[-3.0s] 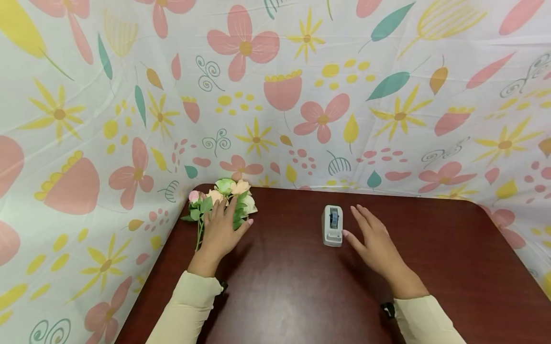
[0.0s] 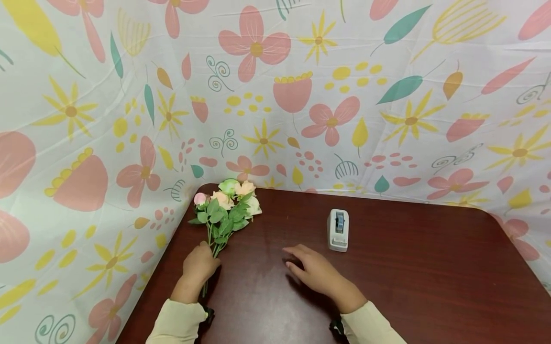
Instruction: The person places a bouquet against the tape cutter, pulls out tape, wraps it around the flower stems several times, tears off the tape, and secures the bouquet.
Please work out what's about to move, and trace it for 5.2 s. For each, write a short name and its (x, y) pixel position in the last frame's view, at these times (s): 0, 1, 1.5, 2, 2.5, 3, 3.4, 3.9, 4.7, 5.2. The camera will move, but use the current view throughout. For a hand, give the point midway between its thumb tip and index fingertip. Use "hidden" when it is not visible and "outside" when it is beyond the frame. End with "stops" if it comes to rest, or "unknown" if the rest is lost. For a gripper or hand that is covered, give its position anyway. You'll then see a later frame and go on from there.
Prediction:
bouquet of pastel roses: (220, 222) (224, 221) (229, 222) (237, 220) (251, 221) (262, 219) (271, 216) (277, 216) (281, 214) (286, 211)
left hand: (220, 254) (227, 249) (232, 249) (242, 251) (254, 254) (266, 254) (276, 256) (281, 260) (289, 266) (287, 244)
right hand: (294, 256) (282, 258) (276, 258) (271, 256) (271, 254) (270, 251) (271, 250) (275, 243) (280, 246) (292, 248)

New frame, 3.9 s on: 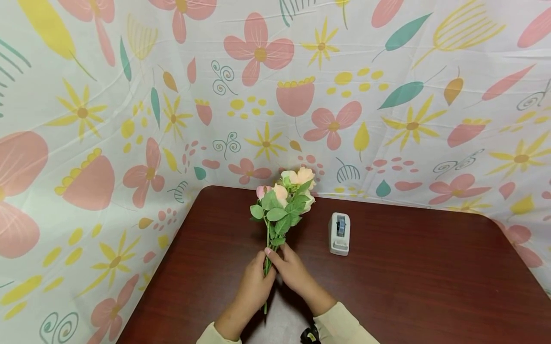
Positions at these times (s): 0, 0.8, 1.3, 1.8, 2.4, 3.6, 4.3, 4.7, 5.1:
bouquet of pastel roses: (279, 218) (283, 216) (287, 213) (273, 220) (261, 225) (235, 220) (240, 220) stops
left hand: (283, 262) (290, 268) (288, 246) (299, 240) (291, 237) (266, 220) (273, 220) (280, 223) (285, 227)
right hand: (276, 245) (281, 248) (293, 251) (291, 260) (291, 263) (305, 255) (314, 246) stops

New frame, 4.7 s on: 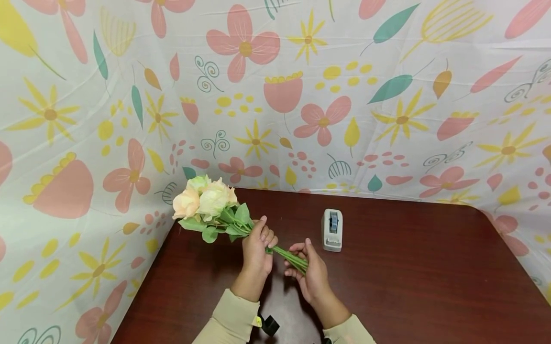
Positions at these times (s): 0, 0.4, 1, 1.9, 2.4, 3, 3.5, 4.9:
bouquet of pastel roses: (233, 222) (234, 222) (232, 221) (232, 221) (236, 217) (236, 218) (240, 219) (271, 215)
left hand: (271, 222) (276, 227) (273, 226) (276, 227) (282, 228) (284, 224) (292, 228) (274, 232)
right hand: (309, 245) (310, 245) (302, 239) (303, 235) (299, 238) (292, 252) (296, 255) (316, 257)

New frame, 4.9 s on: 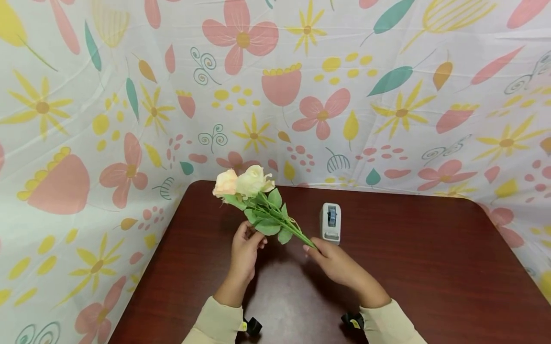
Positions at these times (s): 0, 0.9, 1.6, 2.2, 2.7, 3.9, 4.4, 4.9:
bouquet of pastel roses: (269, 210) (275, 224) (272, 239) (275, 245) (279, 243) (285, 234) stops
left hand: (273, 227) (335, 248) (322, 253) (322, 254) (326, 251) (329, 247) stops
right hand: (316, 252) (327, 248) (333, 264) (342, 266) (346, 261) (347, 232) stops

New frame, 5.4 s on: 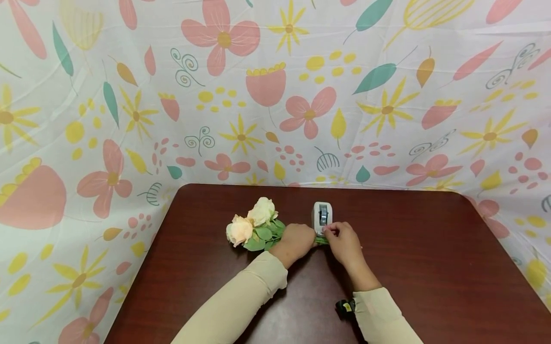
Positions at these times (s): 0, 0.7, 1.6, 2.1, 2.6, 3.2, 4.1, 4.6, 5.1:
right hand: (334, 229) (335, 237) (331, 245) (332, 245) (333, 245) (335, 240) (336, 235) stops

